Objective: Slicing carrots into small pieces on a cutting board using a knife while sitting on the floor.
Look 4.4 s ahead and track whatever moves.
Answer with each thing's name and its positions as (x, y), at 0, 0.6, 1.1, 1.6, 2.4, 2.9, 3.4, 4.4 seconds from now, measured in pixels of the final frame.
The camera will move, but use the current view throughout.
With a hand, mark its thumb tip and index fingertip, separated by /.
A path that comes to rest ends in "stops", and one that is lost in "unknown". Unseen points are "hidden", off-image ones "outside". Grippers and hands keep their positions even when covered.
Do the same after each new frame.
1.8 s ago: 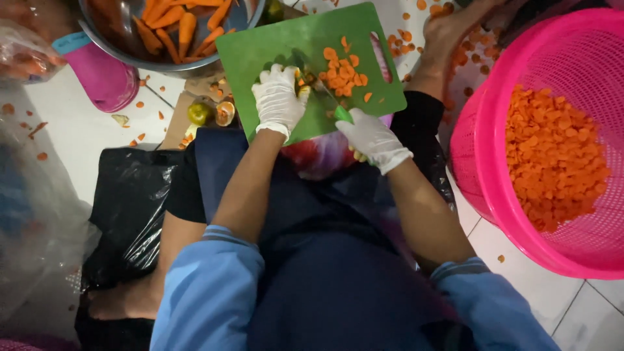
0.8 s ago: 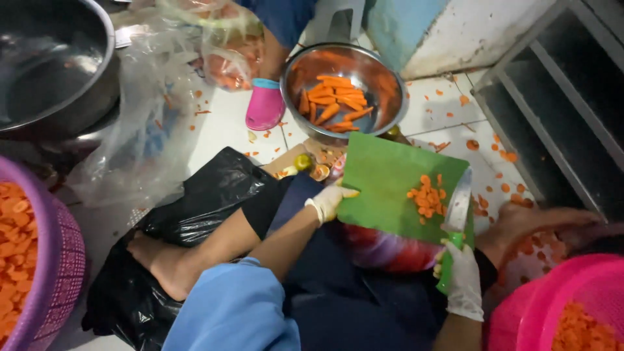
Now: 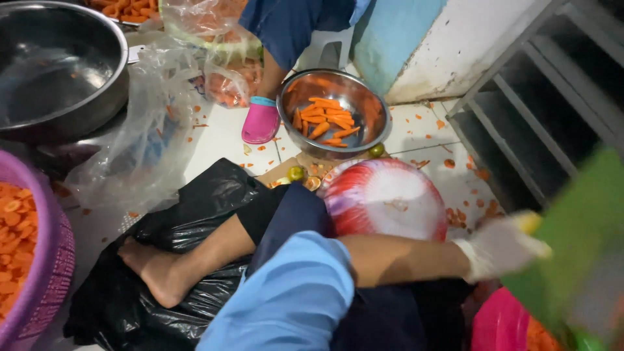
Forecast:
green cutting board: (580, 244) (575, 260) (399, 198) (408, 211) stops
green-handled knife: hidden hidden (538, 301) (500, 292) (491, 298) (495, 313) (451, 244) (430, 236)
thick peeled carrot: (319, 130) (319, 130) (319, 130) (355, 84) (396, 67) (434, 203) (439, 221) (443, 220)
left hand: (536, 252)/(546, 244) (522, 245)/(529, 236) (356, 200)/(354, 186) (345, 109)/(340, 104) (369, 107)/(370, 79) (420, 222)/(426, 209) (403, 237)/(409, 219) (411, 234)/(416, 215)

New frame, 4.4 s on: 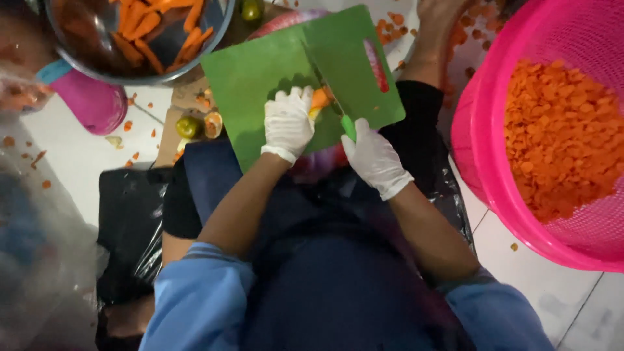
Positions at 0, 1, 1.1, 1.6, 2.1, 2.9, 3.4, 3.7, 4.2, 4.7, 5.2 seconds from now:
green-handled knife: (333, 101) (386, 97) (413, 95) (354, 118) (337, 115) (330, 102) (340, 109) (339, 108) (331, 94) (337, 99) (331, 92)
thick peeled carrot: (312, 100) (304, 108) (307, 117) (313, 113) (313, 111) (314, 107) (315, 106) stops
left hand: (317, 112)/(308, 89) (308, 117)/(304, 90) (309, 124)/(305, 94) (310, 123)/(302, 98) (311, 125)/(303, 97) (316, 121)/(309, 95) (317, 120)/(308, 94) (318, 118)/(310, 92) (320, 115)/(310, 93) stops
right hand: (345, 140)/(357, 139) (390, 138)/(397, 133) (410, 136)/(415, 132) (356, 155)/(366, 139) (344, 155)/(354, 146) (340, 142)/(352, 141) (347, 147)/(360, 142) (348, 144)/(361, 142) (339, 132)/(352, 128) (344, 133)/(358, 131) (339, 127)/(351, 123)

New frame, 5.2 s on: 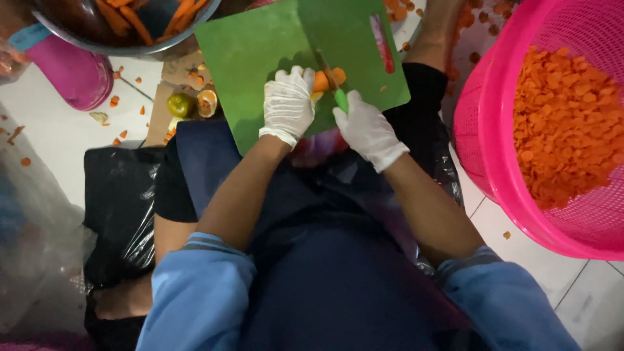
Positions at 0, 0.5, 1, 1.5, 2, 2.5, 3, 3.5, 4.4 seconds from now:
green-handled knife: (331, 76) (338, 76) (333, 80) (338, 88) (339, 80) (332, 80) (340, 86) (334, 81) (331, 74)
left hand: (317, 98)/(308, 75) (317, 94)/(306, 75) (319, 94)/(306, 77) (320, 94)/(306, 76) (304, 90)/(305, 74) (315, 91)/(305, 75) (304, 92)/(305, 76) (304, 91)/(304, 78) (315, 92)/(305, 77)
right hand: (338, 112)/(350, 109) (344, 109)/(357, 108) (342, 119)/(357, 117) (346, 119)/(359, 119) (347, 120)/(360, 115) (343, 116)/(357, 111) (351, 124)/(362, 119) (342, 117)/(355, 112) (338, 110)/(352, 104)

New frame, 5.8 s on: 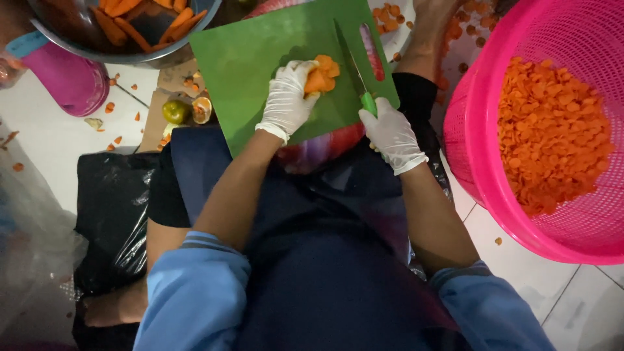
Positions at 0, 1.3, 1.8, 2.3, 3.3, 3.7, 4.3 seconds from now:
green-handled knife: (359, 78) (345, 80) (345, 80) (333, 89) (337, 85) (321, 94) (318, 91)
thick peeled carrot: (311, 80) (334, 30) (335, 28) (291, 59) (301, 81) stops
pile of carrot slices: (326, 72) (337, 63) (337, 63) (337, 63) (334, 65) stops
left hand: (314, 96)/(315, 65) (330, 36)/outside (331, 38)/(331, 0) (295, 69)/(284, 37) (292, 95)/(295, 64) (300, 96)/(294, 80) (301, 96)/(295, 79)
right hand: (366, 115)/(370, 116) (351, 117)/(364, 115) (348, 118)/(355, 117) (344, 128)/(355, 124) (345, 122)/(355, 121) (331, 130)/(343, 126) (330, 129)/(342, 126)

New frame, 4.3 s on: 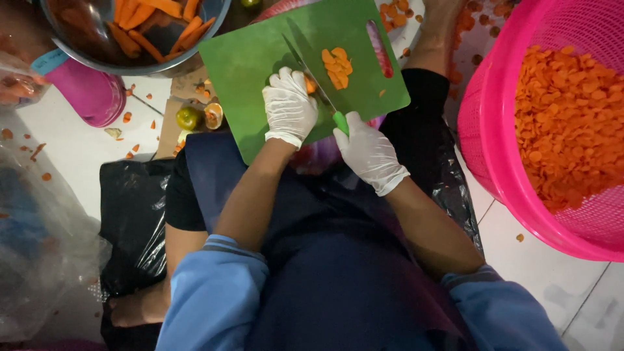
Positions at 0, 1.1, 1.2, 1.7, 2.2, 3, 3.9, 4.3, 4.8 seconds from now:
green-handled knife: (323, 95) (321, 83) (321, 78) (319, 79) (319, 79) (318, 76) (314, 76) (315, 79) (320, 78)
right hand: (336, 132)/(348, 128) (329, 111)/(344, 102) (331, 114)/(346, 108) (333, 117)/(345, 113) (335, 116)/(350, 111) (333, 114)/(347, 109) (327, 114)/(343, 108) (333, 115)/(345, 109) (335, 106)/(341, 107)

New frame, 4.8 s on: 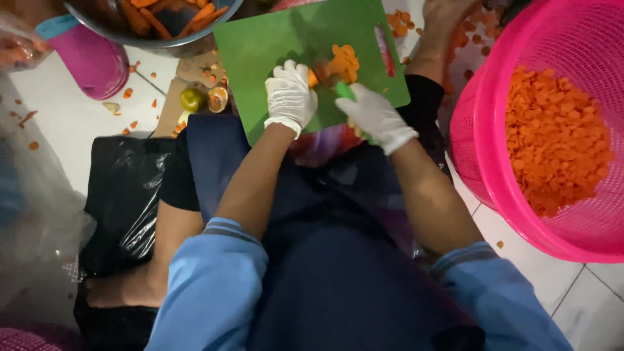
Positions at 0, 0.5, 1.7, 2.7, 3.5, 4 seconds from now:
green-handled knife: (330, 76) (351, 80) (344, 87) (340, 96) (338, 101) (327, 93)
thick peeled carrot: (310, 78) (310, 74) (293, 52) (329, 36) (294, 64) (306, 83)
left hand: (305, 90)/(300, 73) (313, 88)/(305, 64) (308, 61)/(294, 46) (320, 53)/outside (294, 73)/(288, 47) (308, 96)/(298, 78)
right hand: (342, 104)/(347, 107) (356, 115)/(367, 116) (354, 125)/(361, 128) (347, 135)/(360, 133) (348, 136)/(357, 133) (337, 131)/(347, 127)

